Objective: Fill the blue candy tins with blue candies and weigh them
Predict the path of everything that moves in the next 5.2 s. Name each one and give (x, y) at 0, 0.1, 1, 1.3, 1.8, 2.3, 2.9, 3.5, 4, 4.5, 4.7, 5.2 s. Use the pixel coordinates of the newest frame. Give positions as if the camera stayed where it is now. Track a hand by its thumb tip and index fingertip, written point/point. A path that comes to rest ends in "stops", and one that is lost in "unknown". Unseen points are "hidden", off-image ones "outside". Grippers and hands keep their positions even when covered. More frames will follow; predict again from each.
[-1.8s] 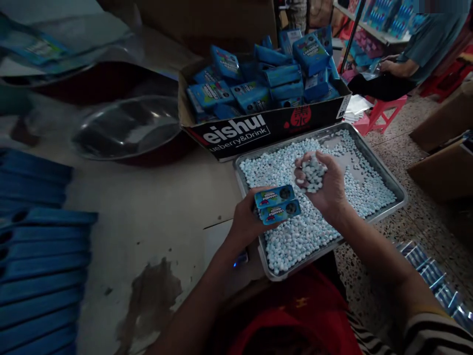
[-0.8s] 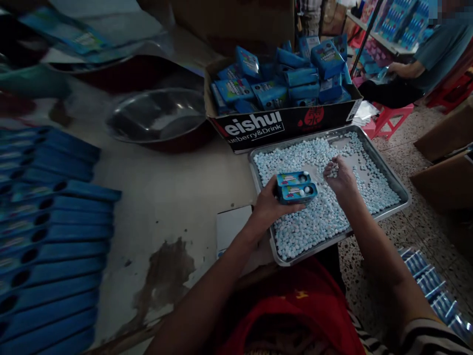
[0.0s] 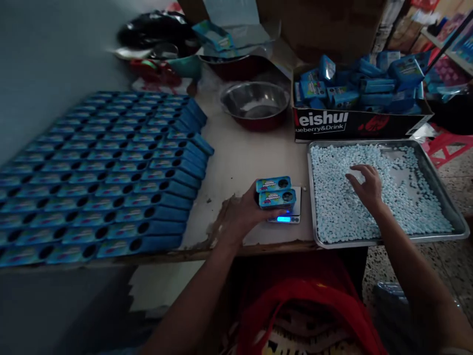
blue candy tin: (273, 183) (277, 185) (287, 192) (287, 192) (287, 192) (287, 192) (287, 192) (287, 192) (287, 192) (289, 184) (296, 150) (214, 115)
blue candy tin: (277, 199) (278, 201) (232, 174) (248, 170) (259, 173) (259, 174) (260, 173) (260, 173) (260, 173) (257, 174) (254, 177) (280, 198)
left hand: (286, 211)/(272, 189) (285, 213)/(274, 193) (239, 181)/(234, 169) (257, 180)/(251, 162) (266, 184)/(262, 165) (266, 185)/(263, 169) (264, 184)/(261, 168) (264, 185)/(262, 169) (264, 186)/(262, 166) (262, 181)/(251, 168) (261, 184)/(252, 170) (268, 211)/(279, 179)
right hand: (348, 173)/(350, 171) (339, 173)/(341, 170) (305, 185)/(308, 189) (309, 177)/(307, 177) (321, 185)/(321, 183) (327, 199)/(320, 192) (321, 189)/(325, 188) (287, 189)/(285, 187) (301, 168)/(302, 167) (291, 187)/(296, 181) (293, 155)/(303, 152) (214, 116)/(223, 116)

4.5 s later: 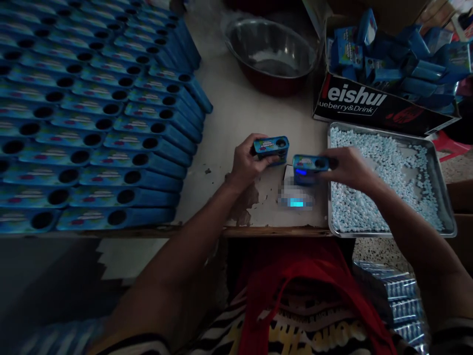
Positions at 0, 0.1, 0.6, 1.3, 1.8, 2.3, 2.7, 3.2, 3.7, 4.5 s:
blue candy tin: (310, 168) (326, 130) (221, 59) (180, 70) stops
blue candy tin: (271, 149) (271, 152) (300, 181) (301, 180) (301, 180) (301, 180) (307, 175) (350, 159) (309, 172) (307, 176)
left hand: (281, 159)/(267, 141) (284, 162)/(272, 144) (296, 196)/(304, 160) (249, 128)/(244, 126) (236, 91)/(211, 50) (246, 102)/(234, 80) (306, 180)/(299, 166) (340, 156)/(352, 154) (304, 179)/(291, 163) (265, 163)/(242, 152)
right hand: (314, 171)/(319, 165) (324, 135)/(334, 135) (222, 61)/(234, 64) (225, 63)/(223, 60) (351, 208)/(351, 175) (353, 189)/(354, 187) (357, 159)/(348, 163) (354, 150)/(349, 161) (350, 152)/(352, 153) (365, 140)/(365, 153)

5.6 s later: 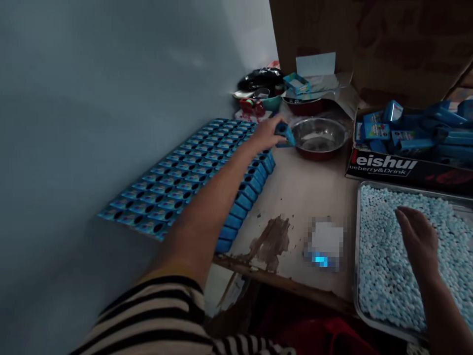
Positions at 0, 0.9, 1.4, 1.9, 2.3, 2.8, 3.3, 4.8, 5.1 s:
blue candy tin: hidden hidden hidden (371, 125) (383, 195) (341, 191) (343, 185) (437, 219) (454, 223)
blue candy tin: hidden hidden (405, 142) (418, 148) (383, 214) (345, 207) (348, 202) (445, 237) (453, 245)
left hand: (285, 144)/(288, 130) (303, 132)/(302, 124) unknown
right hand: (397, 213)/(397, 211) (425, 184)/(423, 181) (422, 147)/(411, 149) (425, 159)/(428, 148) (393, 230)/(396, 217) (373, 221)/(378, 220) (366, 214)/(365, 209) (449, 228)/(428, 223) unknown

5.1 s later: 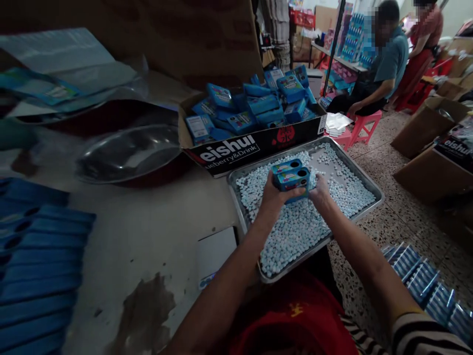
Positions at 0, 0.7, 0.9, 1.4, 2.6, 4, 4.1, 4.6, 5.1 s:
blue candy tin: (287, 168) (275, 182) (273, 183) (271, 181) (265, 189) (256, 194) (254, 197) (258, 194) (262, 199)
blue candy tin: (294, 182) (277, 191) (276, 192) (274, 190) (270, 199) (262, 208) (260, 211) (263, 206) (267, 211)
left hand: (303, 189)/(285, 172) (285, 200)/(267, 186) (286, 202)/(268, 186) (285, 199)/(266, 186) (277, 207)/(258, 193) (268, 219)/(252, 193) (267, 221)/(251, 194) (269, 214)/(250, 202) (276, 219)/(257, 203)

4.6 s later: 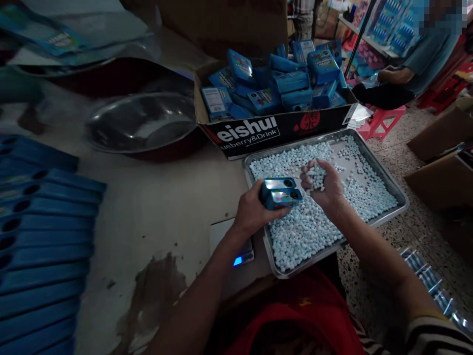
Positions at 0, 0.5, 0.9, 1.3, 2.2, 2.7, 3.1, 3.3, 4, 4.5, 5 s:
blue candy tin: (279, 184) (282, 191) (276, 186) (275, 185) (261, 206) (277, 199) (279, 188) (281, 187) (184, 225) (188, 238) (173, 248)
blue candy tin: (283, 198) (286, 203) (281, 197) (283, 199) (270, 219) (283, 208) (288, 196) (290, 195) (219, 225) (218, 239) (146, 287)
left hand: (289, 207)/(269, 191) (296, 213)/(276, 193) (291, 208)/(271, 187) (294, 212)/(276, 186) (276, 233)/(260, 201) (289, 224)/(270, 201) (289, 204)/(271, 187) (295, 206)/(273, 188) (230, 242)/(217, 214) (224, 257)/(211, 231) (160, 292)/(169, 247)
right hand: (315, 159)/(311, 167) (308, 137)/(297, 161) (319, 136)/(296, 169) (306, 165)/(307, 169) (305, 177)/(311, 188) (286, 162)/(293, 166) (308, 159)/(313, 165) (316, 156)/(321, 162) (326, 160)/(326, 162) (330, 159)/(331, 162) (331, 160)/(329, 162)

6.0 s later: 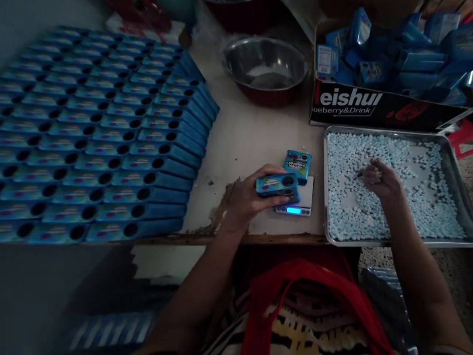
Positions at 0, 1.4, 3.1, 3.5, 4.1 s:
right hand: (371, 158)/(374, 161) (354, 149)/(362, 155) (329, 124)/(327, 153) unknown

